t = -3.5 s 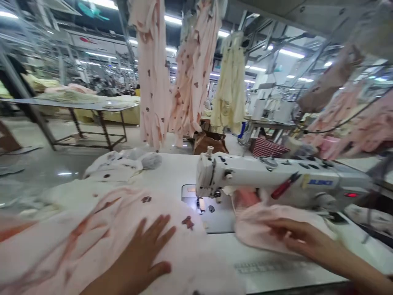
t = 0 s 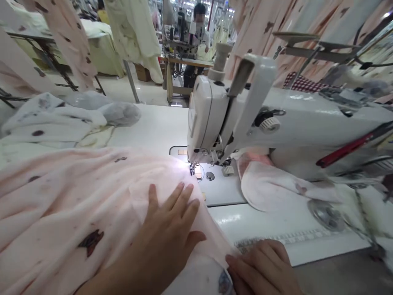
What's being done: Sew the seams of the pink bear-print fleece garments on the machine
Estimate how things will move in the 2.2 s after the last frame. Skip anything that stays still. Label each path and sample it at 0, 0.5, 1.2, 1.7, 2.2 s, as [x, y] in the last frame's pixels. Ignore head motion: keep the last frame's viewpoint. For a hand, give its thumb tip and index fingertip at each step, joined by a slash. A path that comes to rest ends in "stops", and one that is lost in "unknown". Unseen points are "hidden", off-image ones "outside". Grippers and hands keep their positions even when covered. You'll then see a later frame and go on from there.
pink bear-print fleece garment: [104, 213] [115, 208] [101, 202] [112, 174] [85, 235]
left hand: [201, 227]/[201, 205] [196, 225]/[203, 202] [185, 192]/[189, 170] [180, 155]/[184, 140] [177, 163]/[176, 160]
right hand: [236, 262]/[231, 260] [243, 258]/[234, 256] [207, 222]/[199, 219] [197, 188]/[190, 186] [214, 236]/[218, 223]

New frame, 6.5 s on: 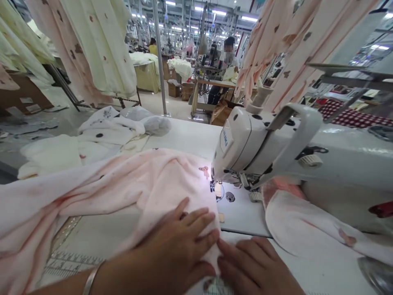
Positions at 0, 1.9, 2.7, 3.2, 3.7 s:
pink bear-print fleece garment: [129, 197] outside outside outside outside
left hand: [216, 271]/[221, 236] [196, 276]/[186, 287] [193, 249]/[181, 261] outside/[217, 251] [192, 243]/[176, 243]

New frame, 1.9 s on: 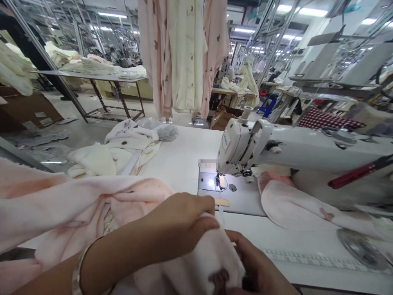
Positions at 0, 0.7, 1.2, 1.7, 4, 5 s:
pink bear-print fleece garment: [111, 217] [113, 222] [94, 223] [103, 231] [128, 226] [129, 223]
thin metal pick tool: hidden hidden hidden hidden [267, 253] [234, 224]
left hand: [213, 219]/[208, 226] [210, 206]/[203, 214] [221, 268]/[225, 210] [209, 202]/[198, 206] [216, 226]/[211, 214] [215, 225]/[209, 216]

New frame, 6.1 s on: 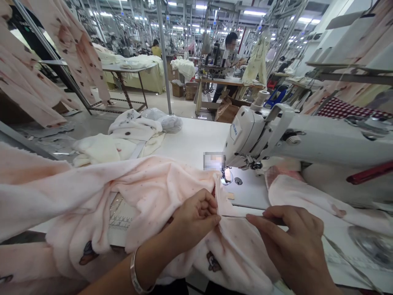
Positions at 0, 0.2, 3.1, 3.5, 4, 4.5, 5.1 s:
pink bear-print fleece garment: [135, 209] [136, 209] [75, 218] [78, 217] [94, 223] stops
thin metal pick tool: [241, 217] [241, 217] hidden [266, 181] [239, 229] [236, 219] [235, 224]
left hand: [222, 219]/[216, 210] [223, 219]/[216, 210] [213, 222]/[210, 222] [209, 212]/[212, 216] [222, 222]/[223, 206] [223, 225]/[222, 207] [228, 230]/[224, 209]
right hand: [265, 219]/[250, 219] [264, 219]/[249, 219] [266, 226]/[268, 221] [262, 175]/[256, 174] [250, 233]/[241, 231] [256, 224]/[240, 218] [253, 226]/[242, 225]

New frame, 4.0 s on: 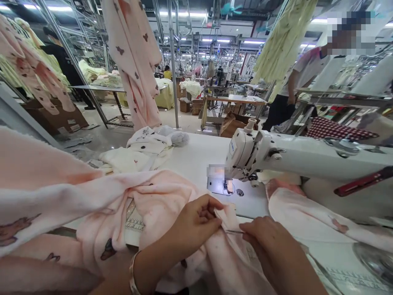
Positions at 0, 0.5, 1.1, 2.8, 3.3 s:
thin metal pick tool: [236, 232] [234, 224] [232, 228] hidden hidden
left hand: [221, 224]/[223, 211] [222, 227]/[221, 212] [225, 229]/[222, 213] outside [214, 226]/[215, 234]
right hand: [245, 235]/[238, 234] [251, 229]/[238, 223] [248, 229]/[238, 228] unknown

